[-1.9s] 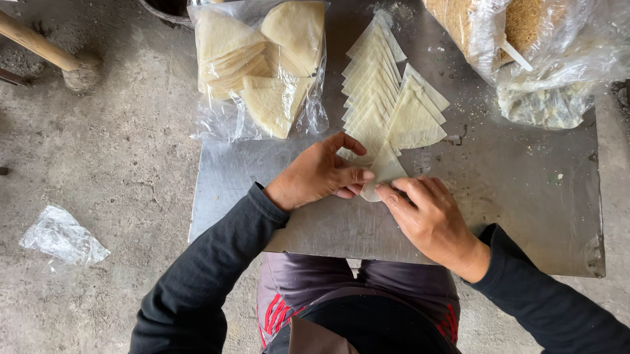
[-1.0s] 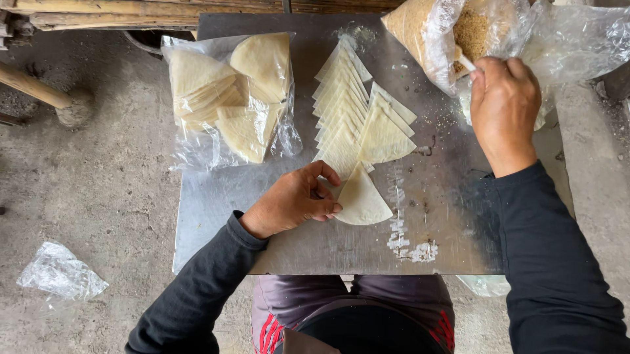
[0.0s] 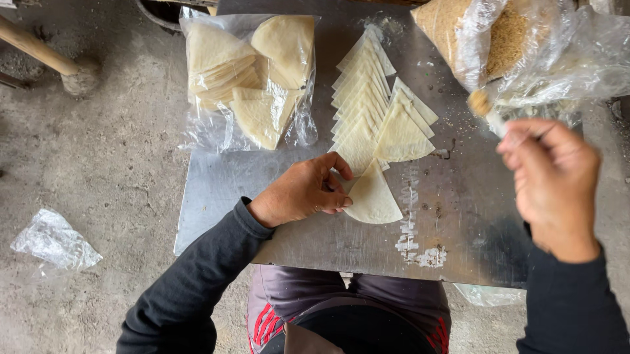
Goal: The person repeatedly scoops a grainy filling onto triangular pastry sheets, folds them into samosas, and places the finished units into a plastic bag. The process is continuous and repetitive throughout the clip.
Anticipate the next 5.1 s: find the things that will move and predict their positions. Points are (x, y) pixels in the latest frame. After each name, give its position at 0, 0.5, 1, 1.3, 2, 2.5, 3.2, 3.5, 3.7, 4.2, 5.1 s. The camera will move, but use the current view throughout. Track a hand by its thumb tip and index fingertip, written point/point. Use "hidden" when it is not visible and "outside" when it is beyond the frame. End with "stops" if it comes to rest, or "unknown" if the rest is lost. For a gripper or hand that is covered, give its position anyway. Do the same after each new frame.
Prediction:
small white plastic spoon: (491, 116) (385, 204) (386, 205) (517, 121) (484, 84) stops
left hand: (349, 203)/(348, 181) (349, 202)/(347, 181) (346, 201)/(347, 181) (346, 196)/(348, 183) (351, 207)/(357, 190) (358, 208)/(363, 192) (360, 211)/(366, 199) (361, 216)/(366, 206) (354, 229)/(366, 208) (358, 225)/(363, 205) (365, 211)/(364, 202)
right hand: (512, 142)/(509, 137) (411, 213)/(406, 202) (414, 225)/(410, 211) (554, 169)/(541, 161) (409, 223)/(402, 210) (397, 218)/(386, 209) (374, 225)/(372, 211) (374, 229)/(368, 213) (375, 234)/(369, 213) (376, 225)/(370, 208) (383, 216)/(379, 207)

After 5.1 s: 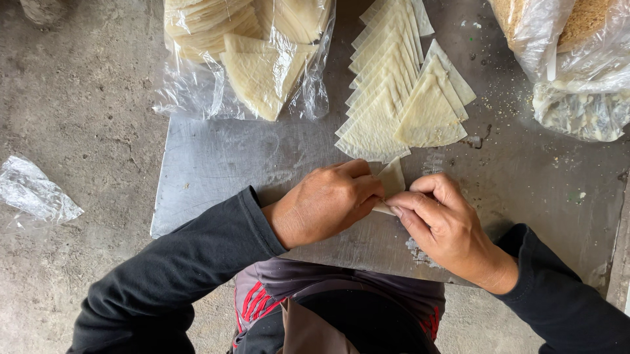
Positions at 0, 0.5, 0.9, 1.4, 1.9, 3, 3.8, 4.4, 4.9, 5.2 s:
triangular pastry sheet: (390, 187) (390, 183) (392, 182) (389, 180) (387, 182) (382, 189) (414, 186) hidden hidden hidden
left hand: (378, 205)/(378, 195) (376, 215)/(378, 202) (376, 202)/(373, 187) (375, 196)/(370, 186) (377, 195)/(376, 180) (372, 186)/(369, 177) (381, 184)/(373, 162) (348, 132)/(331, 127) (351, 154)/(335, 141) (357, 157)/(347, 145)
right hand: (397, 211)/(394, 200) (386, 218)/(388, 205) (386, 214)/(388, 201) (390, 205)/(391, 193) (394, 201)/(395, 187) (401, 207)/(393, 190) (423, 196)/(432, 181) (522, 285)/(526, 282) (618, 300)/(629, 292) (607, 269)/(616, 254)

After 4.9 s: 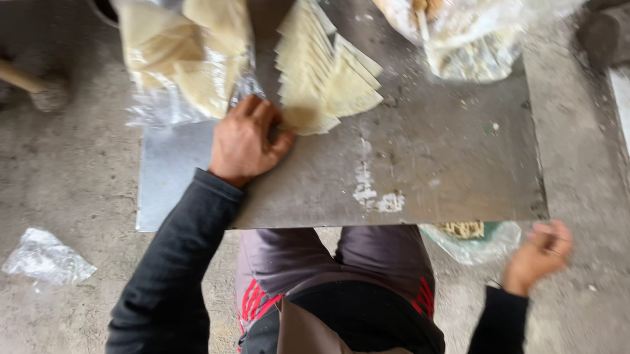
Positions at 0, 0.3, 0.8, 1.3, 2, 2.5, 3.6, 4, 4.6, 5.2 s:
small white plastic spoon: (422, 22) (422, 22) (422, 22) (422, 22) (422, 22) (428, 6) (428, 15) (442, 26) (327, 139) (328, 136)
triangular pastry sheet: (348, 92) (348, 92) (348, 92) (333, 79) (320, 144) stops
left hand: (287, 129)/(273, 122) (290, 128)/(280, 120) (285, 112)/(278, 108) (288, 118)/(291, 110) (302, 144)/(295, 127) (301, 150)/(298, 131) (301, 152)/(299, 135) (297, 152)/(294, 135) (291, 149)/(289, 130) (290, 148)/(290, 131)
right hand: (559, 211)/(566, 202) (486, 158)/(492, 146) (300, 99)/(301, 92) (336, 83)/(332, 73) (383, 63)/(392, 47) (434, 17)/(439, 4) (438, 8)/(433, 3) (461, 37)/(455, 33) (355, 142)/(344, 131) (357, 138)/(350, 130)

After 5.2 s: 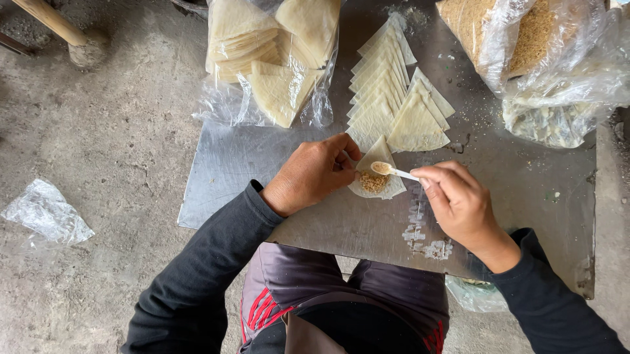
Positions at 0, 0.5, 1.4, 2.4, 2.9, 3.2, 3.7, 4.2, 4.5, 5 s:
small white plastic spoon: (397, 172) (549, 70) (513, 81) stops
left hand: (352, 175)/(354, 156) (356, 170)/(356, 159) (367, 181)/(367, 166) (372, 193)/(374, 180) (363, 190)/(372, 179) (368, 203)/(373, 179) (368, 202)/(374, 179) (371, 190)/(374, 179) (371, 182)/(373, 168) (369, 194)/(373, 181)
right hand: (423, 179)/(418, 170) (582, 92)/(572, 83) (406, 191)/(398, 182) (382, 193)/(381, 182) (385, 212)/(382, 184) (385, 192)/(380, 178) (386, 190)/(381, 179) (396, 189)/(392, 184) (390, 188)/(389, 178) (384, 196)/(384, 183)

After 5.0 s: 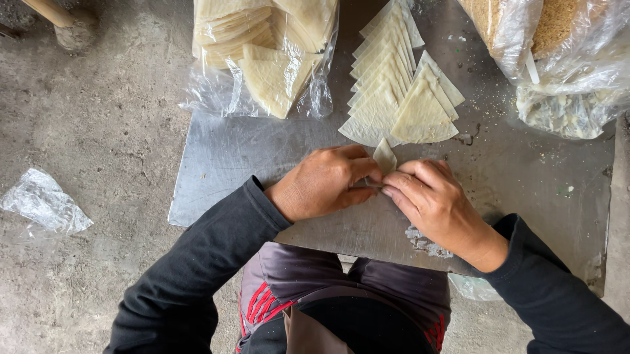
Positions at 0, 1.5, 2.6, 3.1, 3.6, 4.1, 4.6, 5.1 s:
triangular pastry sheet: (383, 165) (383, 158) (383, 167) (383, 166) (383, 161) (383, 156) (388, 159) (397, 159)
left hand: (371, 191)/(376, 177) (372, 166)/(369, 158) (371, 173)/(369, 165) (374, 169)/(372, 160) (373, 161)/(375, 149) (367, 161)/(372, 147) (378, 162)/(374, 152) (380, 161)/(390, 144)
right hand: (386, 192)/(387, 179) (383, 180)/(387, 162) (386, 188)/(387, 174) (391, 181)/(390, 166) (394, 171)/(393, 157) (395, 173)/(393, 152) (389, 171)/(393, 154) (395, 178)/(400, 149)

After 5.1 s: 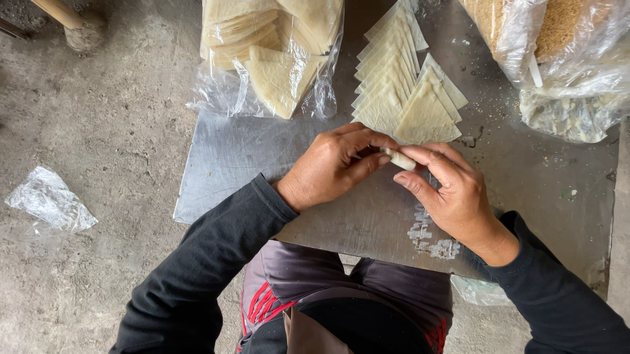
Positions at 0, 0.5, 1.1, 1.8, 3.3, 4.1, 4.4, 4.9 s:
small white plastic spoon: (534, 69) (534, 69) (534, 69) (534, 69) (534, 69) (534, 69) (545, 51) (541, 57)
triangular pastry sheet: (400, 159) (402, 157) (620, 309) hidden hidden hidden hidden hidden
triangular pastry sheet: (427, 118) (427, 118) (427, 118) (427, 118) (451, 106) (400, 168) stops
left hand: (383, 162)/(393, 145) (376, 139)/(383, 127) (375, 137)/(369, 124) (366, 129)/(361, 119) (374, 157)/(377, 142) (377, 171)/(377, 148) (378, 179)/(380, 149) (375, 179)/(380, 160)
right hand: (398, 178)/(403, 150) (416, 161)/(415, 150) outside outside (462, 116)/(463, 119) (543, 78)/(559, 67) (567, 64)/(566, 56) (559, 61)/(554, 61)

